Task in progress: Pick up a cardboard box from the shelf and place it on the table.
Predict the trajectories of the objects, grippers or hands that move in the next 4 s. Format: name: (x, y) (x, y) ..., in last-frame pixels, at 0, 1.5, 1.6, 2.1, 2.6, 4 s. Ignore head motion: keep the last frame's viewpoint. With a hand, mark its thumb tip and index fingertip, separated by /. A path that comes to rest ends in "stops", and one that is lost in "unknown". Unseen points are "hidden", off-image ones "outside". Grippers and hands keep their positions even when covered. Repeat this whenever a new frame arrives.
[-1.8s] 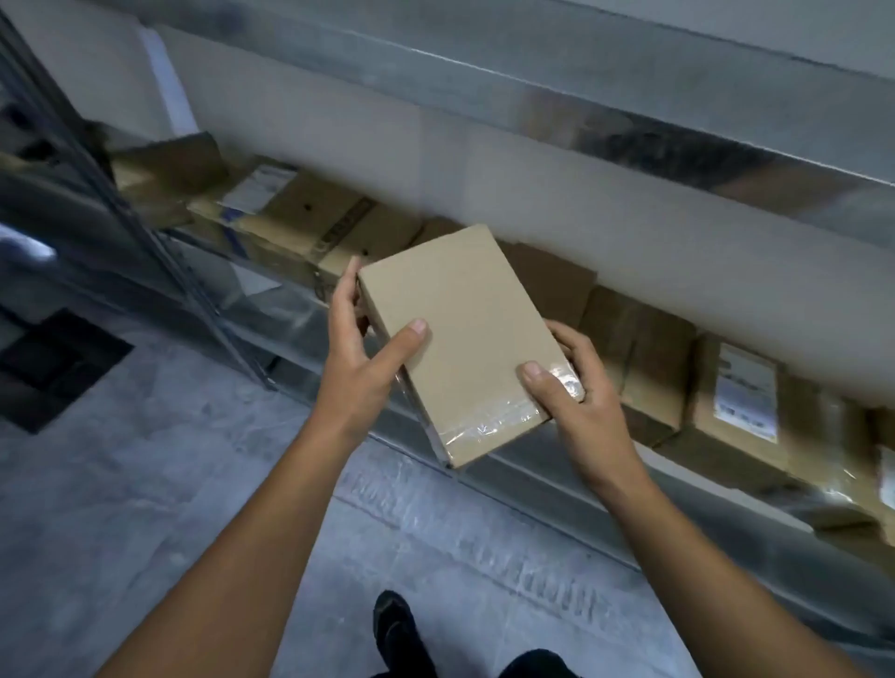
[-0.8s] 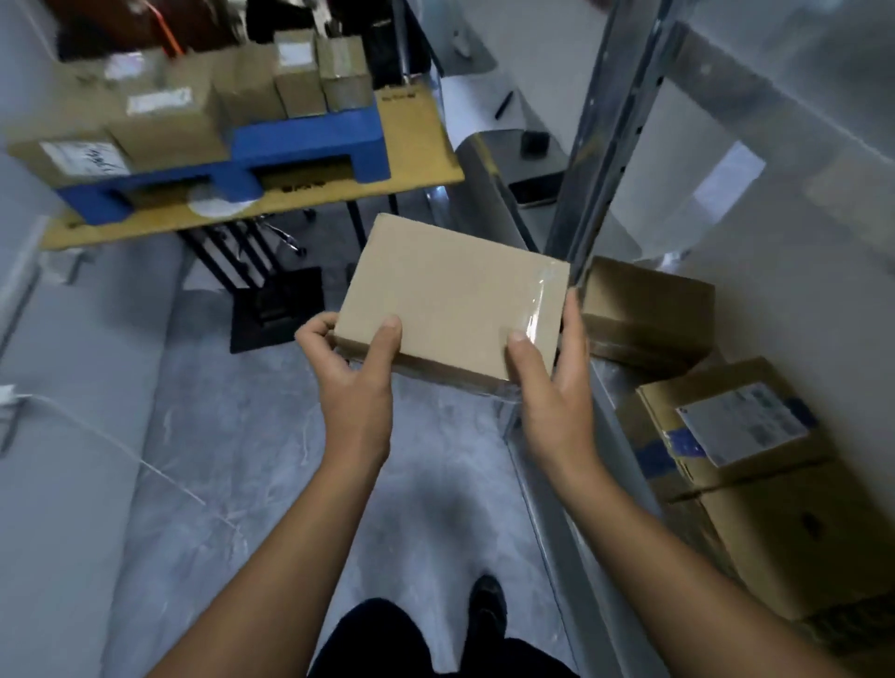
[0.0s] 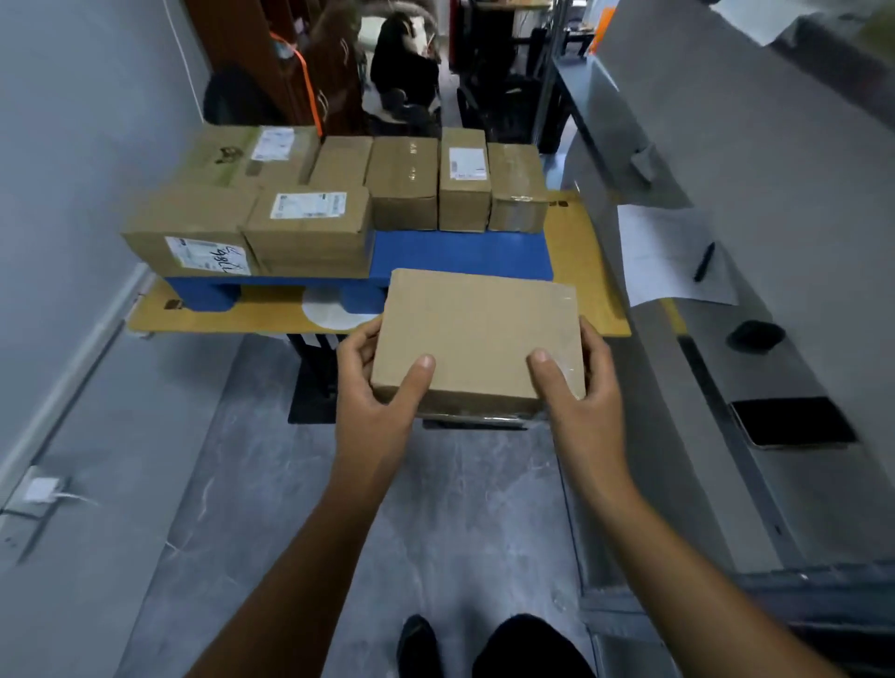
plain cardboard box with clear tape on one end: (478, 343) (425, 229) (424, 229) (412, 229) stops
left hand: (426, 360)/(383, 320) (396, 197)/(372, 193) (395, 197)/(371, 192) (456, 206)/(451, 195) (765, 577)/(805, 521) unknown
right hand: (538, 355)/(570, 315) (451, 219)/(472, 206) (446, 216)/(469, 205) (518, 248)/(551, 249) outside unknown

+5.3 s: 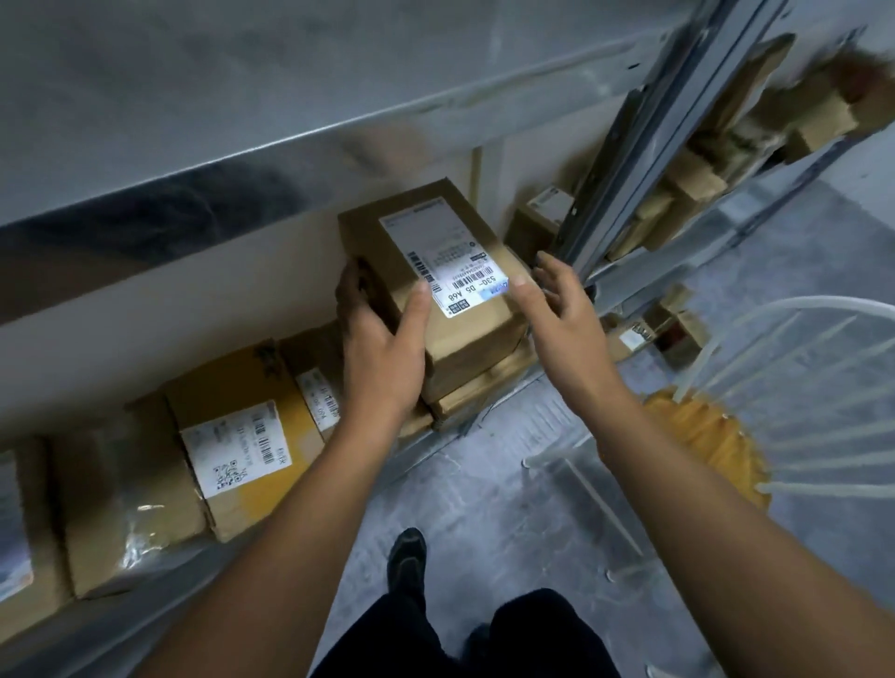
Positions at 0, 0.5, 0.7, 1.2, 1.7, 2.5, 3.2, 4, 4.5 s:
cardboard box with large white shipping label: (436, 280) (473, 312) (438, 415) outside hidden hidden hidden hidden hidden
left hand: (424, 282)/(364, 253) (443, 337)/(361, 285) (406, 450)/(301, 397) unknown
right hand: (514, 271)/(534, 247) (526, 314)/(525, 293) (490, 402)/(483, 369) outside unknown

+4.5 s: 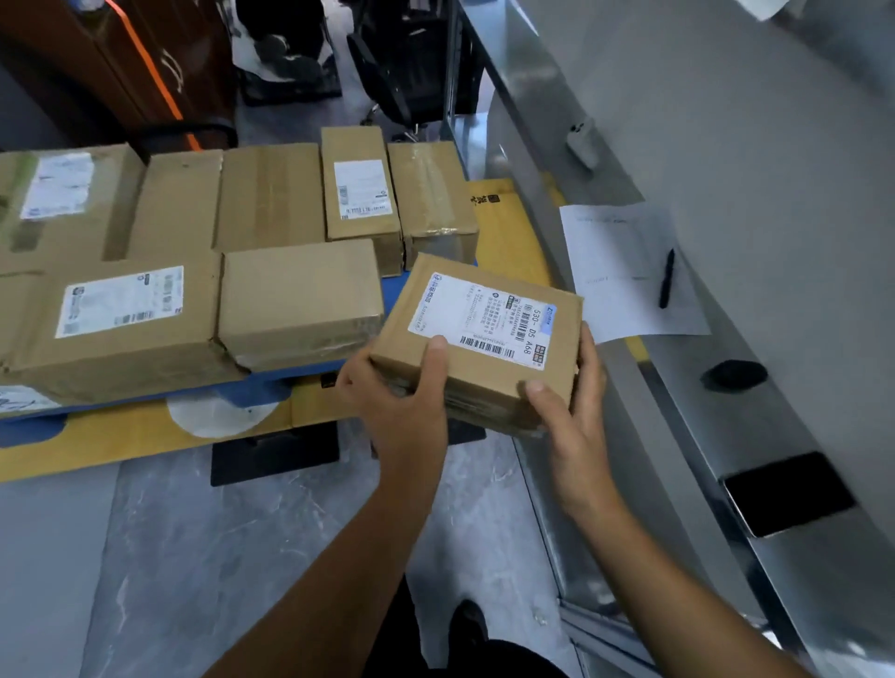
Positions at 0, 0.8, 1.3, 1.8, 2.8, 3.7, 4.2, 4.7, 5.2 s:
cardboard box with large white shipping label: (480, 338) (475, 266) (449, 266) (450, 277) stops
left hand: (441, 339)/(391, 339) (411, 242)/(379, 226) (397, 235)/(363, 231) (386, 224)/(373, 227) outside outside outside outside outside
right hand: (530, 384)/(581, 318) (528, 268)/(541, 241) (493, 264)/(505, 245) (546, 257)/(563, 247) outside outside outside outside outside

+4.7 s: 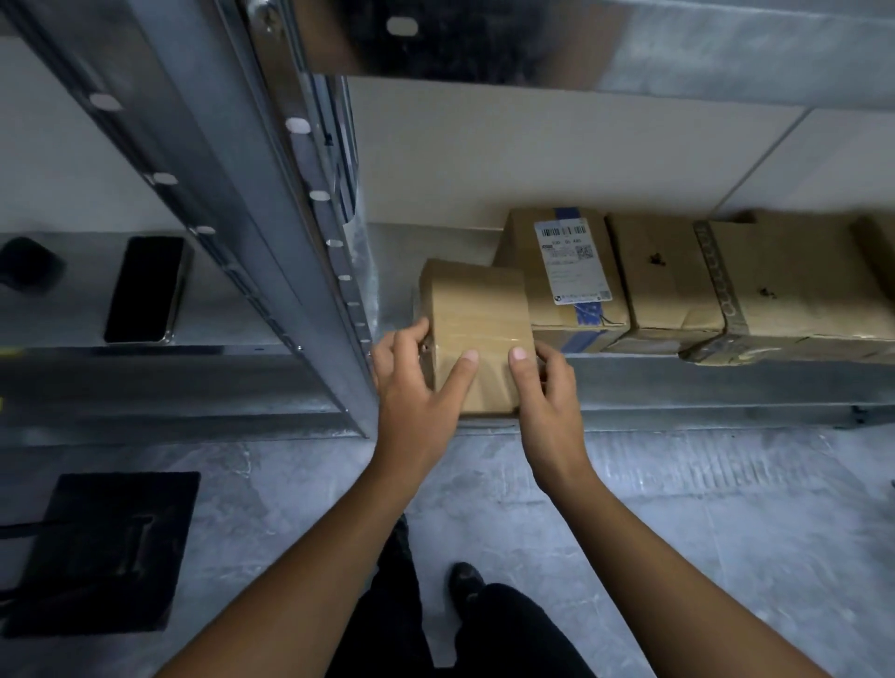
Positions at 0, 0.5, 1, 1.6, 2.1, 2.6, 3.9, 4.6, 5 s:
small plain cardboard box with tape band: (475, 335) (474, 496) outside hidden hidden hidden hidden hidden hidden
left hand: (474, 354)/(438, 322) (458, 539)/(396, 480) outside unknown
right hand: (518, 350)/(521, 339) (533, 497)/(511, 441) outside unknown

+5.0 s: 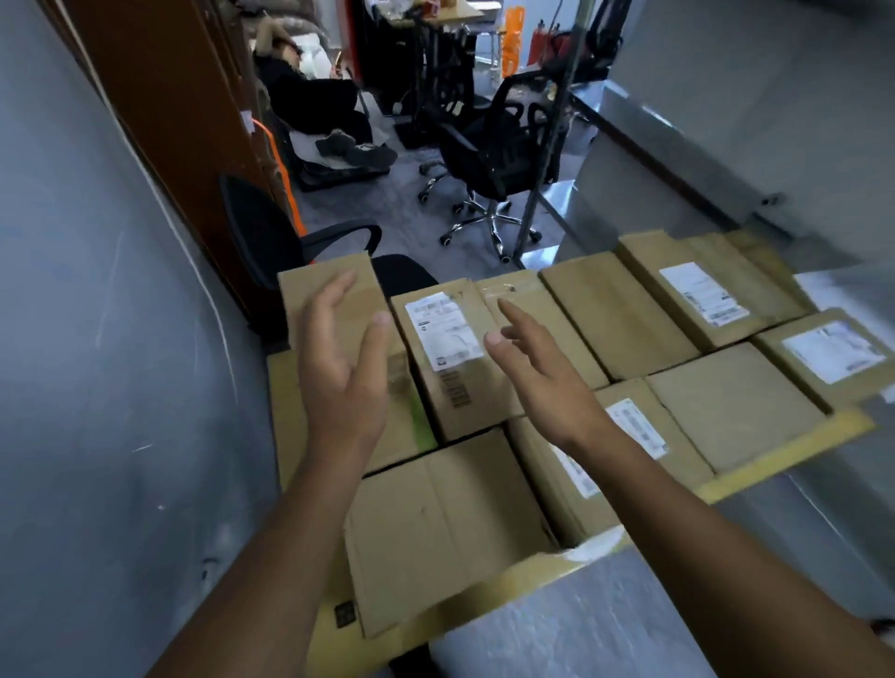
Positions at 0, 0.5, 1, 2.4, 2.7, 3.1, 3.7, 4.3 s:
left hand: (376, 313)/(354, 275) outside outside outside outside outside outside outside/(868, 613)
right hand: (493, 333)/(501, 295) outside outside outside outside outside outside outside

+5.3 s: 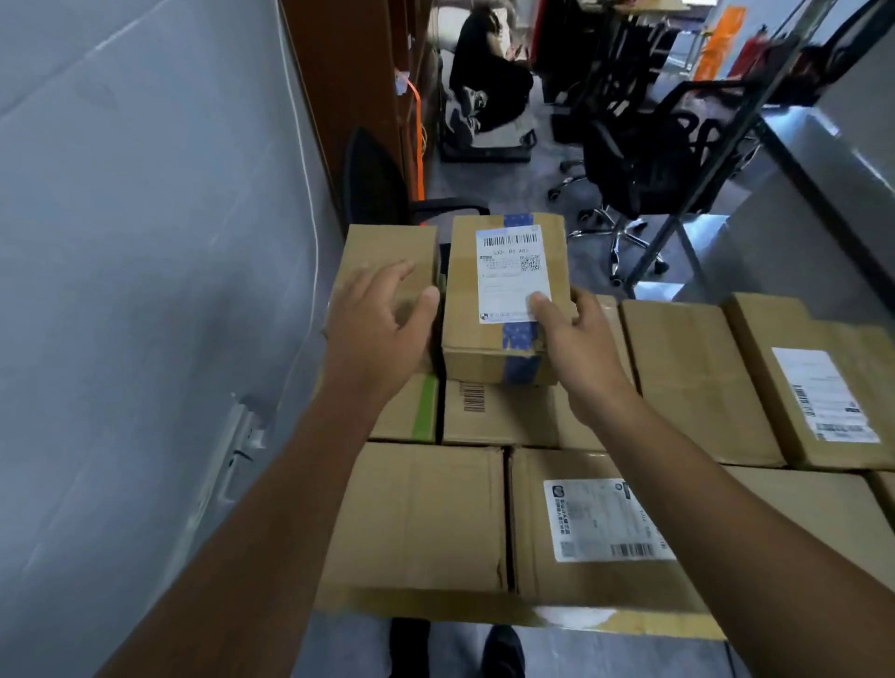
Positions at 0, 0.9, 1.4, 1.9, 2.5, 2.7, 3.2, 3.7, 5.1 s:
cardboard box with blue tape and white label: (506, 294) (489, 300) stops
left hand: (427, 290)/(410, 265) (434, 302)/(427, 282) (802, 553)/(788, 499) unknown
right hand: (534, 296)/(544, 286) (557, 296)/(562, 291) outside unknown

